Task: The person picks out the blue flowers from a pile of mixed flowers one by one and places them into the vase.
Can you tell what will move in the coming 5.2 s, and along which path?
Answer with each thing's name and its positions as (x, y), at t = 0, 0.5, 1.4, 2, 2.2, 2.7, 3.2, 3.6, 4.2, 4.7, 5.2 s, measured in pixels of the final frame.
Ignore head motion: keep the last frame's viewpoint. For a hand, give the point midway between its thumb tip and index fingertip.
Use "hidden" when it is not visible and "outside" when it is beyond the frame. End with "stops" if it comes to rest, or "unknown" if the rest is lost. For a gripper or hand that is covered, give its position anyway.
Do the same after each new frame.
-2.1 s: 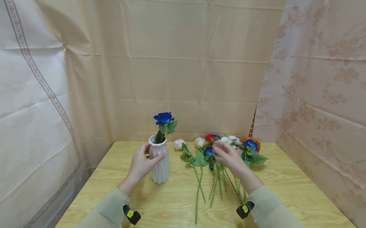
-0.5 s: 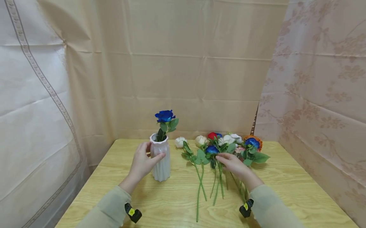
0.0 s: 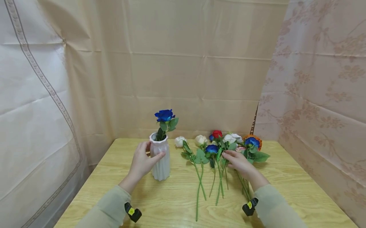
right hand: (225, 152) (226, 151) (224, 142) (221, 143) (219, 146) (218, 153) (215, 164) (215, 172) (214, 174) (215, 172) (217, 169)

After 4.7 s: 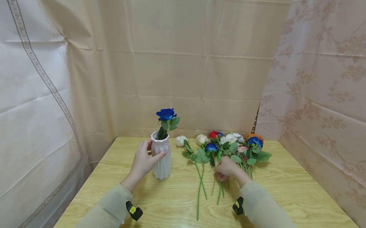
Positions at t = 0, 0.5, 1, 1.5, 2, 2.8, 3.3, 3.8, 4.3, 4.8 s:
blue rose: (211, 148) (209, 146) (212, 138) (219, 126) (222, 120) (223, 118) (223, 117) (222, 117) (219, 117) (214, 120)
left hand: (161, 146) (161, 146) (161, 146) (161, 146) (161, 147) (161, 147) (159, 142) (163, 138) (178, 143) (188, 140)
right hand: (216, 172) (218, 169) (218, 162) (218, 153) (218, 148) (217, 147) (218, 146) (218, 146) (216, 147) (214, 149)

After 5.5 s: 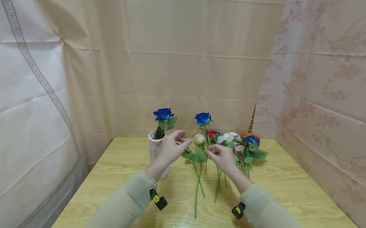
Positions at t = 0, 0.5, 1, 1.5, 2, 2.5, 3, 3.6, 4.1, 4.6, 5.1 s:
blue rose: (203, 121) (200, 121) (196, 123) (194, 123) (193, 124) (193, 124) (191, 124) (186, 123) (177, 118) (168, 111) (162, 105)
left hand: (190, 136) (196, 139) (197, 140) (198, 142) (198, 142) (196, 142) (194, 143) (189, 142) (181, 138) (176, 132) (170, 127)
right hand: (206, 151) (202, 151) (200, 153) (198, 154) (197, 154) (200, 152) (203, 150) (200, 151) (199, 146) (197, 144) (193, 142)

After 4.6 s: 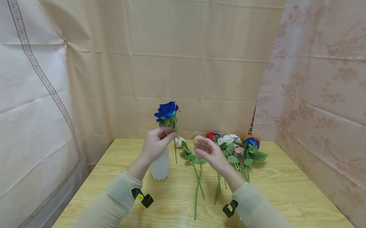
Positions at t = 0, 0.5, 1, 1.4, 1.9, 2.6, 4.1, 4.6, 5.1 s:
blue rose: (169, 112) (162, 106) (150, 97) (138, 91) (129, 85) (125, 85) (150, 117) (147, 117) (148, 122)
left hand: (176, 133) (171, 128) (161, 118) (153, 112) (146, 105) (143, 104) (157, 131) (155, 131) (154, 135)
right hand: (197, 145) (194, 143) (192, 138) (191, 136) (190, 132) (186, 134) (186, 146) stops

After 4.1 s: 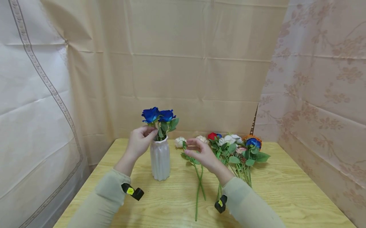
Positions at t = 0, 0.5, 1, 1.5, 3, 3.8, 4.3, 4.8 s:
blue rose: (151, 117) (148, 117) (149, 122) (150, 130) stops
left hand: (158, 131) (155, 131) (155, 135) (149, 140) (156, 148) (159, 151) stops
right hand: (187, 146) (186, 147) (187, 148) (190, 145) (203, 145) (218, 139) (228, 139) (234, 143)

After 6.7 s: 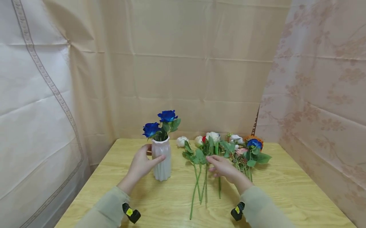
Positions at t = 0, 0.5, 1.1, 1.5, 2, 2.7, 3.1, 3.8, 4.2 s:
red rose: (205, 139) (199, 141) (199, 141) (191, 141) stops
white rose: (213, 137) (208, 142) (208, 142) (200, 142) stops
cream rose: (199, 141) (191, 140) (191, 141) (182, 140) stops
ivory rose: (182, 142) (179, 142) (179, 141) (173, 141) stops
right hand: (208, 157) (198, 160) (203, 156) (190, 158) (198, 153) (214, 139) (222, 134) (224, 134) (225, 136)

